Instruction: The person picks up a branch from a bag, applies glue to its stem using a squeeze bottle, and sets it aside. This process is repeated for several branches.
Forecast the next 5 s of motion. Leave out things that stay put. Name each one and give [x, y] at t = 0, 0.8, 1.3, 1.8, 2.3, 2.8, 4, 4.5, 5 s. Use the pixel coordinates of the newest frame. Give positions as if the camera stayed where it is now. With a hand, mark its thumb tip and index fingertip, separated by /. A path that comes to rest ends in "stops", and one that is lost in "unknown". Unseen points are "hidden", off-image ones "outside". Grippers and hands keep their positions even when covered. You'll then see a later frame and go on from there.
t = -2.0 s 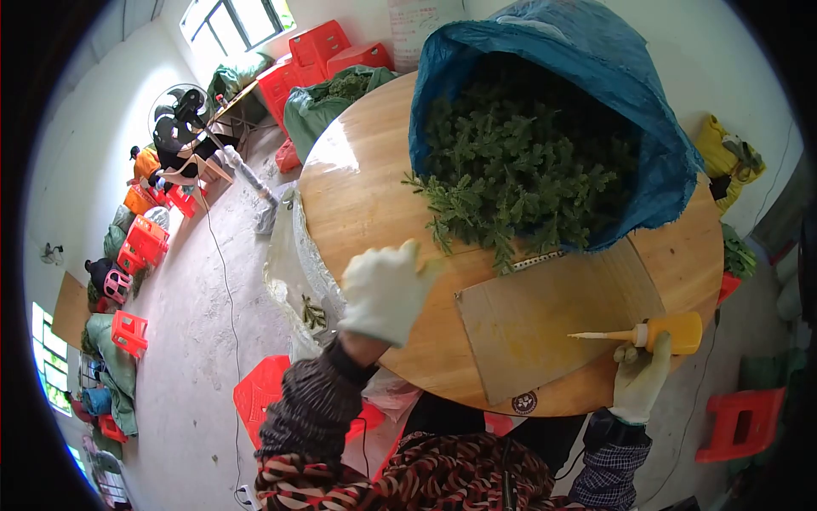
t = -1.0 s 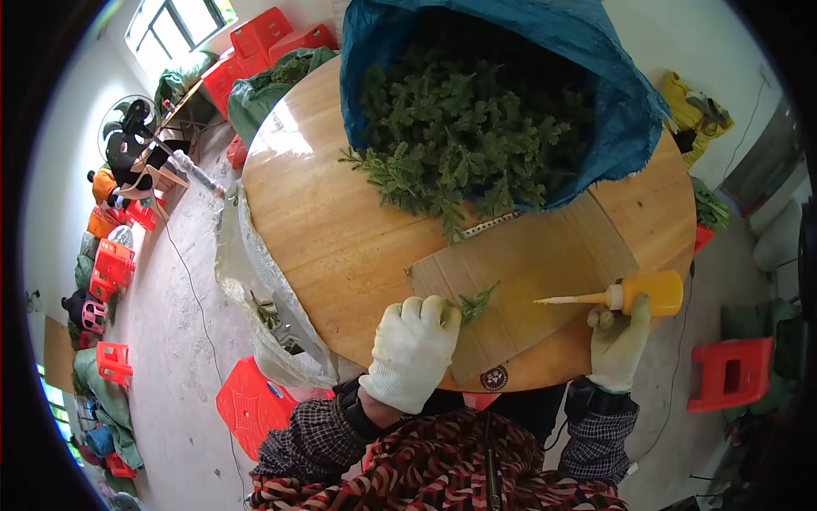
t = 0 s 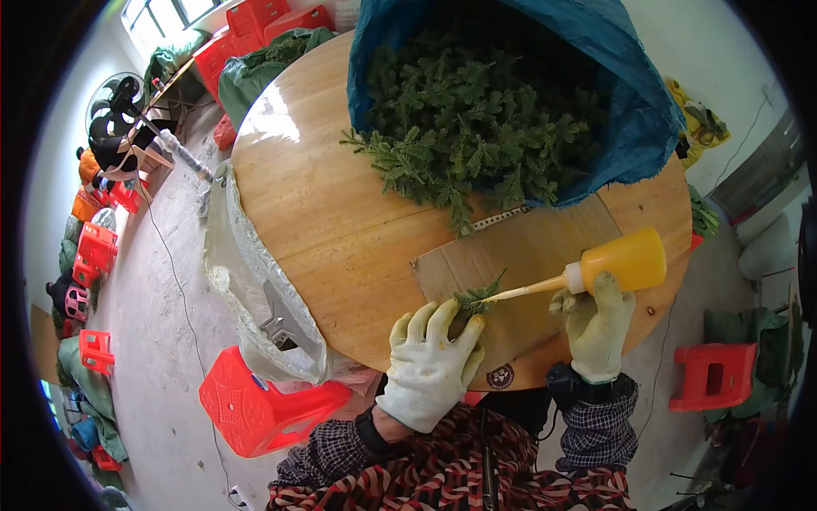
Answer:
yellow glue squeeze bottle: [615, 264] [599, 264] [607, 258] [618, 246] [616, 237] [614, 234] [617, 231] [617, 229] [624, 235]
small green fir branch: [474, 300] [473, 299] [472, 298] [473, 296] [472, 294] [486, 284] [488, 285] [488, 286] [474, 294]
right hand: [608, 272]/[586, 262] [582, 273]/[571, 264] [589, 267]/[578, 258] [606, 250]/[591, 248] [607, 241]/[594, 238] [605, 237]/[595, 235] [615, 229]/[599, 231] [611, 227]/[596, 231] [621, 230]/[606, 233]

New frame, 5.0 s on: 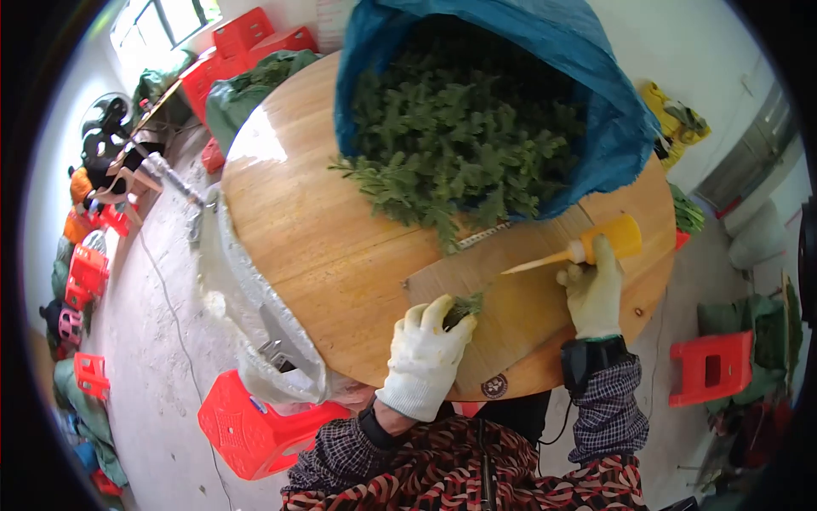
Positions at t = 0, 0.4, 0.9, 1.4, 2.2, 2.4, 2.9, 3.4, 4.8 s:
yellow glue squeeze bottle: [605, 241] [609, 246] [611, 245] [612, 247] [615, 250] stops
small green fir branch: [463, 308] [324, 277] hidden hidden hidden hidden hidden hidden hidden
small green fir branch: [447, 234] [447, 234] [447, 234] [450, 229] [445, 226] [445, 223] [465, 267] [488, 324] [513, 293]
left hand: [462, 341]/[467, 316] [322, 318]/[328, 296] [285, 298]/[279, 280] [448, 247]/[425, 246] [448, 249]/[430, 228] [441, 242]/[427, 211] [449, 281]/[454, 233] [454, 315]/[486, 288] [498, 353]/[494, 303]

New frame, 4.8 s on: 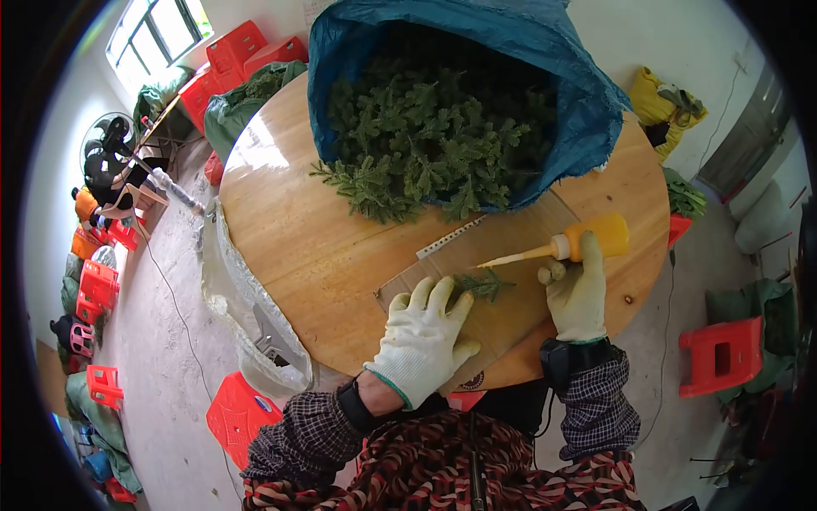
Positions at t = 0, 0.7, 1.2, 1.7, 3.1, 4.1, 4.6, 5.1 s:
yellow glue squeeze bottle: [592, 239] [588, 247] [591, 250] [589, 248] [624, 262] [636, 280] stops
right hand: [590, 235]/[572, 234] [574, 250]/[558, 248] [575, 252]/[562, 250] [573, 252]/[560, 250] [611, 262]/[597, 259] [633, 276]/[622, 268] stops

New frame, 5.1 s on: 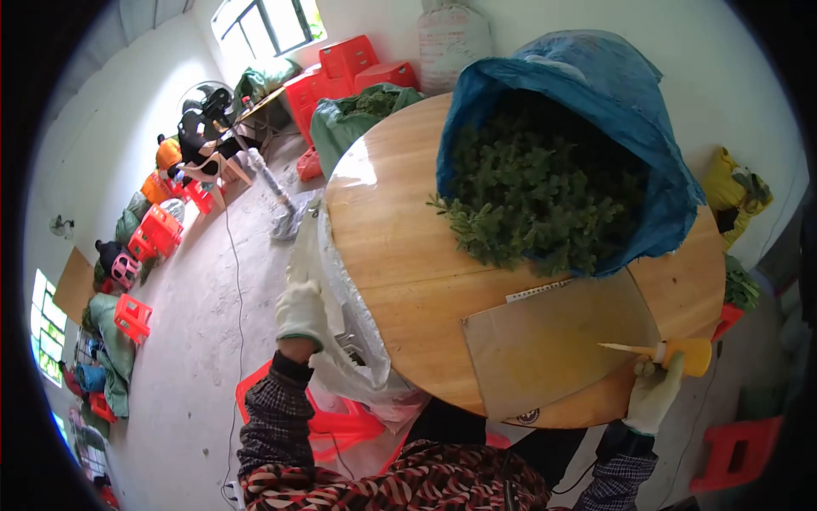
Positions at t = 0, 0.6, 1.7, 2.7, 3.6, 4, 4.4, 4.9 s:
yellow glue squeeze bottle: [683, 356] [684, 357] [684, 356] [624, 378] [635, 385] [642, 390] [643, 393] [648, 397]
small green fir branch: hidden [443, 201] [529, 371] stops
left hand: [317, 292]/[317, 293] [473, 226]/[466, 221] [501, 361]/[507, 348] [519, 408]/[521, 368] [519, 408]/[520, 368] [515, 410]/[521, 370] [521, 406]/[529, 376] [520, 407]/[528, 377]
right hand: [683, 353]/[672, 347] [684, 353]/[672, 346] [684, 353]/[673, 343] [599, 382]/[609, 353] [614, 386]/[623, 363] [621, 391]/[630, 369] [621, 396]/[631, 373] [630, 398]/[636, 377]

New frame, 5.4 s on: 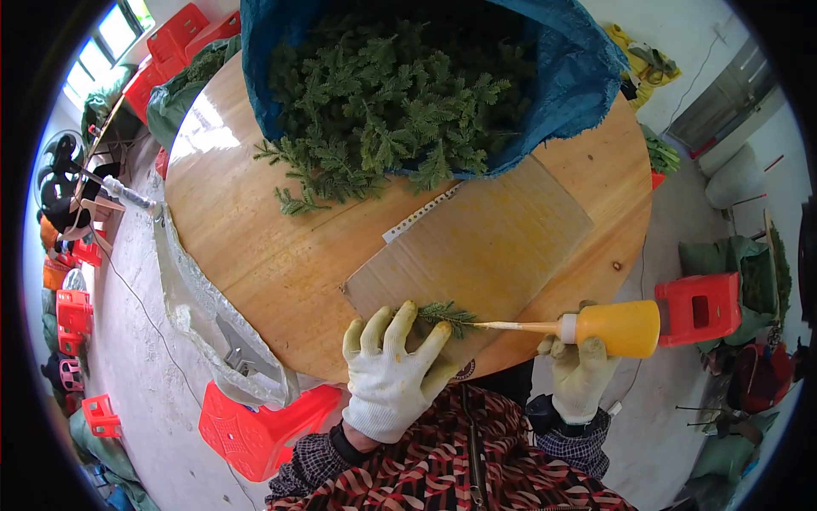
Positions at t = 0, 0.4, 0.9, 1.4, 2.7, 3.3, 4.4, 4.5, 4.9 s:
yellow glue squeeze bottle: [611, 328] [621, 325] [619, 271] [610, 274] [611, 275] [602, 287] [585, 293] [588, 292] [592, 293]
small green fir branch: [444, 318] [446, 319] [423, 336] hidden hidden hidden hidden hidden hidden
small green fir branch: [297, 203] [297, 203] [297, 203] [297, 203] [437, 298] [437, 287] stops
left hand: [446, 369]/[443, 331] [446, 365]/[441, 330] [404, 349]/[399, 326] [207, 336]/[187, 320] [433, 340]/[424, 313] [436, 342]/[436, 302] stops
right hand: [592, 338]/[587, 303] [607, 331]/[599, 304] [611, 269]/[594, 254] [604, 272]/[589, 257] [607, 276]/[587, 256] [589, 290]/[571, 267] [561, 296]/[557, 276] [569, 297]/[561, 273] [573, 300]/[565, 270]

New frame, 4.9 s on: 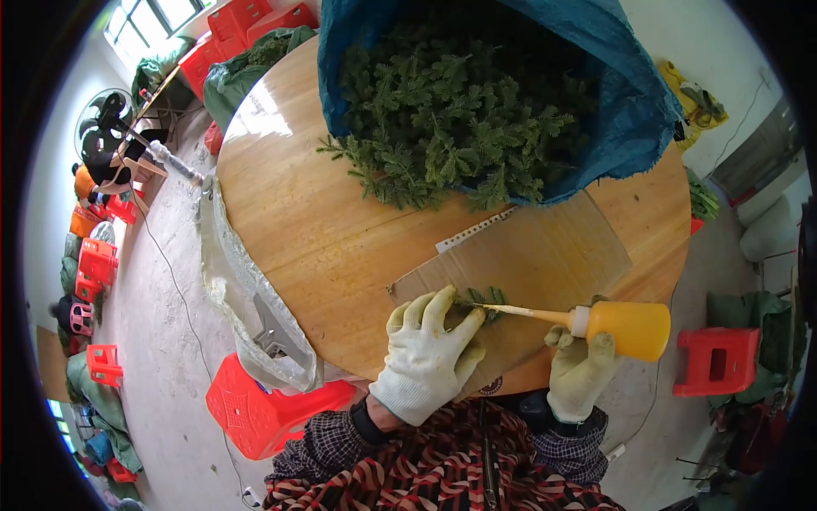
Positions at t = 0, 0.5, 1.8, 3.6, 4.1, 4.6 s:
yellow glue squeeze bottle: [623, 328] [617, 323] [624, 314] [642, 305] [645, 307] [649, 309]
right hand: [606, 333]/[602, 304] [595, 324]/[598, 302] [603, 313]/[599, 301] [631, 305]/[622, 291] [638, 306]/[625, 293] [643, 308]/[629, 295]

